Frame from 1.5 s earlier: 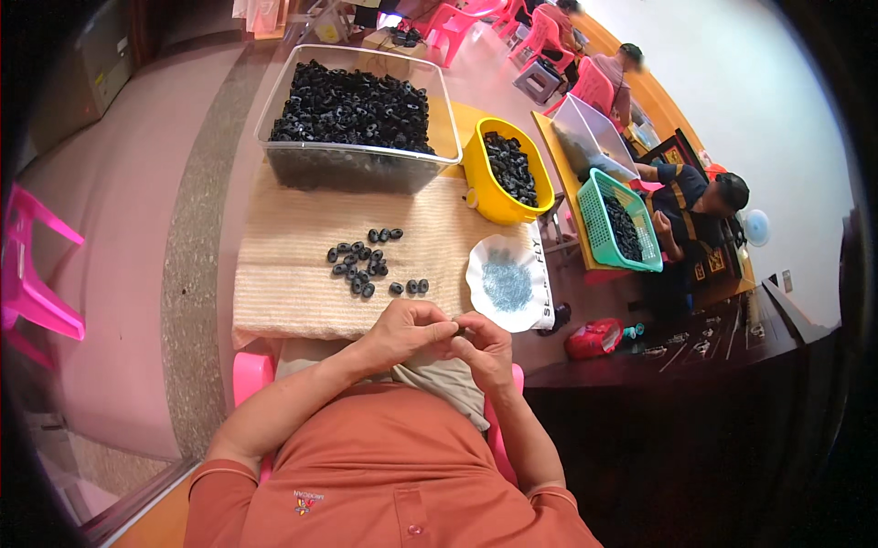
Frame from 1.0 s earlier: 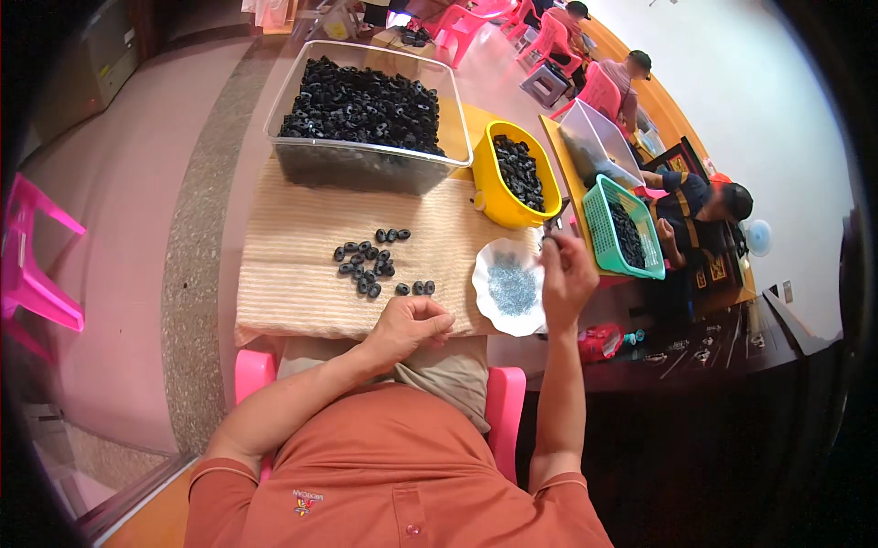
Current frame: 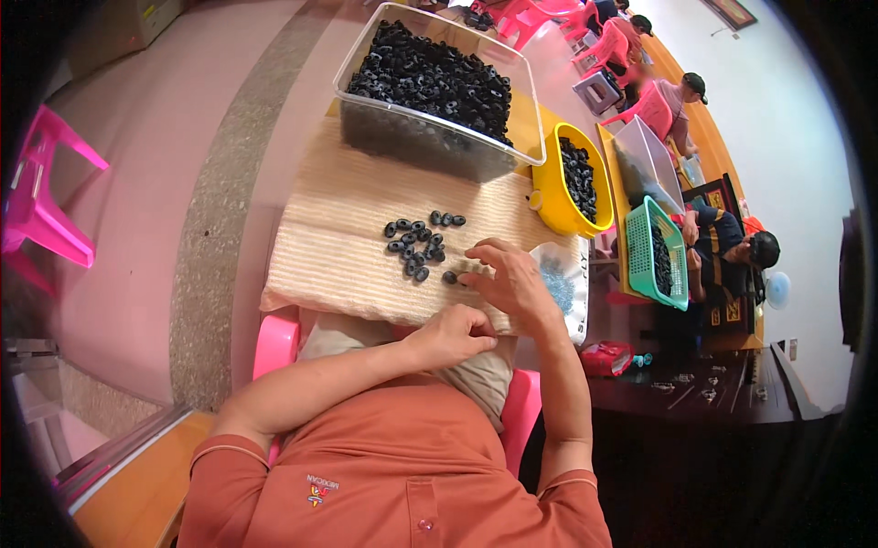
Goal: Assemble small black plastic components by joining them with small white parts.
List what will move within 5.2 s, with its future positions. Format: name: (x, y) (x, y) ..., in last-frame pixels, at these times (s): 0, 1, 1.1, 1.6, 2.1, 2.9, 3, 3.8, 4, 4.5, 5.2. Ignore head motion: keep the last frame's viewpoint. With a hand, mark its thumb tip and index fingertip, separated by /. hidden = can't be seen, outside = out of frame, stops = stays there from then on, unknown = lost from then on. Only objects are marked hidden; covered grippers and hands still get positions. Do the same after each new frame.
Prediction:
black oval plastic shell: (458, 221) (466, 240) (467, 240) (480, 293) (487, 298) (486, 306) stops
left hand: (494, 342)/(491, 338) (481, 298)/(482, 301) (481, 296)/(482, 300) (477, 280)/(474, 279) (483, 298)/(482, 292) (483, 308)/(485, 296) stops
right hand: (471, 273)/(473, 254) (469, 247)/(474, 240) (471, 248)/(476, 240) (482, 299)/(483, 285) (487, 307)/(487, 296) (538, 310)/(542, 299) (538, 309)/(541, 299) (543, 303)/(543, 296) (540, 302)/(541, 296) (544, 295)/(548, 293) (535, 304)/(538, 296)

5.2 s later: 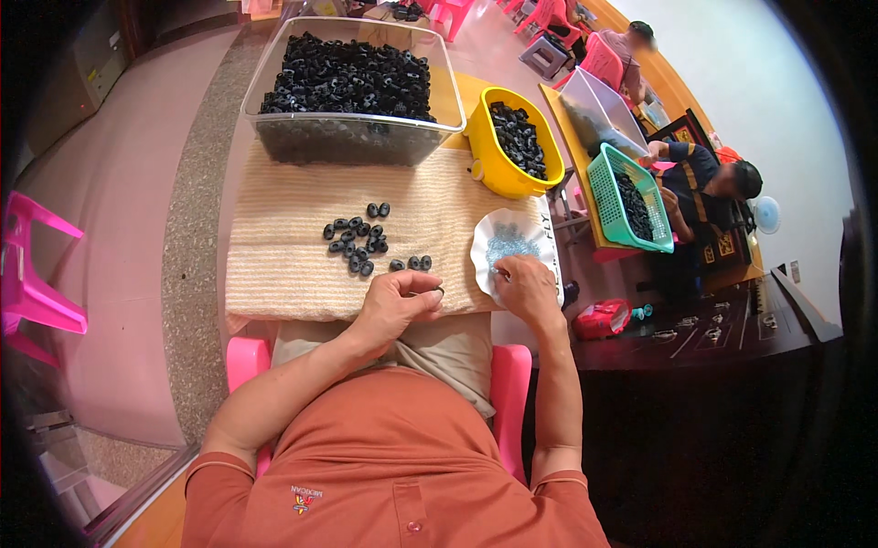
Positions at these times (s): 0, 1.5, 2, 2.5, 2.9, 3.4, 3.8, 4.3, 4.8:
black oval plastic shell: (440, 290) hidden (440, 292) (441, 294) (440, 294) (440, 294) (441, 295) (446, 301) (450, 306)
tiny translucent white part: hidden hidden hidden hidden hidden hidden (506, 295) (471, 289) (454, 300)
right hand: (499, 276)/(500, 268) (533, 276)/(534, 270) (531, 276)/(533, 268) (498, 307)/(508, 289) (497, 308)/(504, 292) (502, 308)/(500, 299) (509, 298)/(512, 289) (479, 297)/(478, 290) (461, 306)/(460, 303)

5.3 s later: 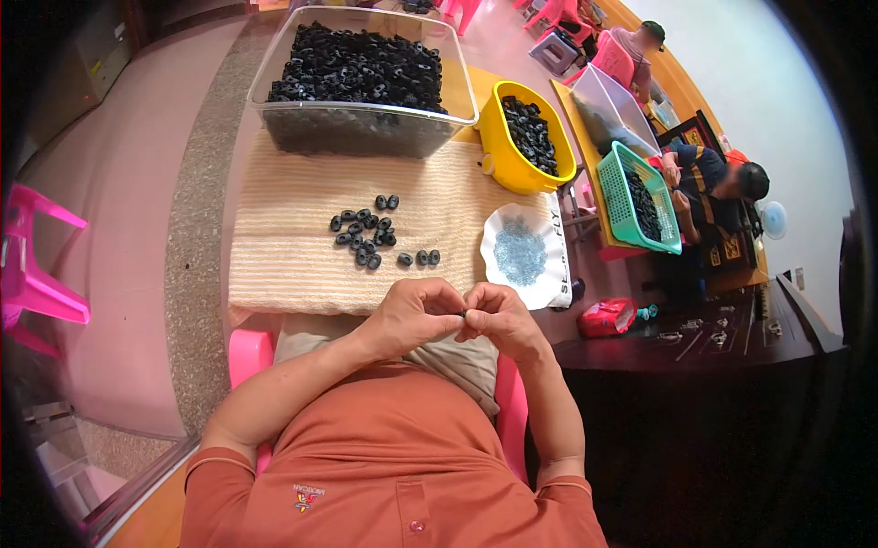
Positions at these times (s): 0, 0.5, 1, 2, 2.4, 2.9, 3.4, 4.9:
black oval plastic shell: (462, 314) (471, 320) (473, 324) (476, 321) (475, 320) (462, 297) (455, 282) (443, 277)
black oval plastic cap: (390, 240) (390, 240) (395, 235) (395, 233) (400, 224) (446, 233) (455, 246) (452, 275)
left hand: (460, 318)/(461, 311) (466, 328)/(470, 316) (471, 331)/(472, 320) (473, 329)/(474, 316) (471, 328)/(474, 317) (462, 304)/(462, 295) (452, 289)/(453, 280) (442, 283)/(445, 274)
right hand: (469, 310)/(467, 307) (424, 260)/(426, 243) (401, 243)/(402, 229) (396, 235)/(398, 225) (403, 231)/(402, 218) (439, 240)/(444, 231) (451, 253)/(453, 241) (454, 281)/(453, 272)

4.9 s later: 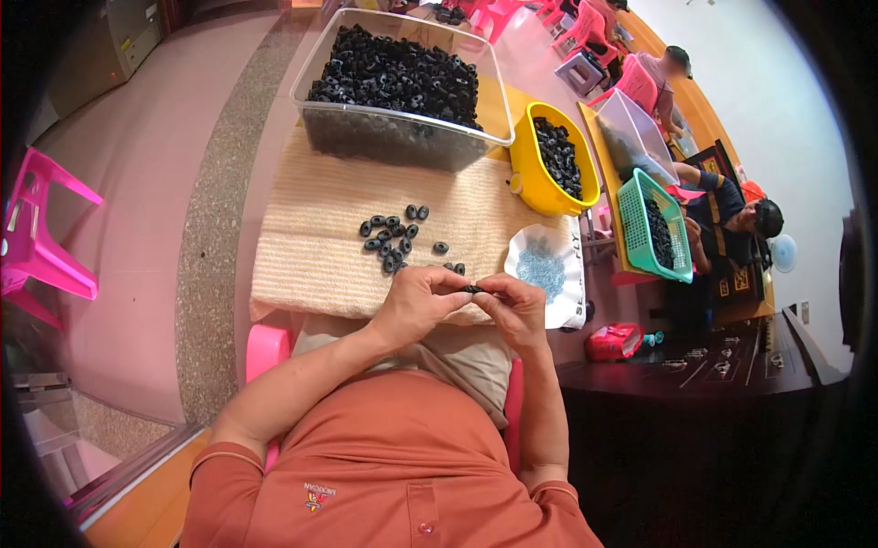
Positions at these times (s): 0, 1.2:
right hand: (476, 296)/(475, 287) (479, 300)/(470, 304)

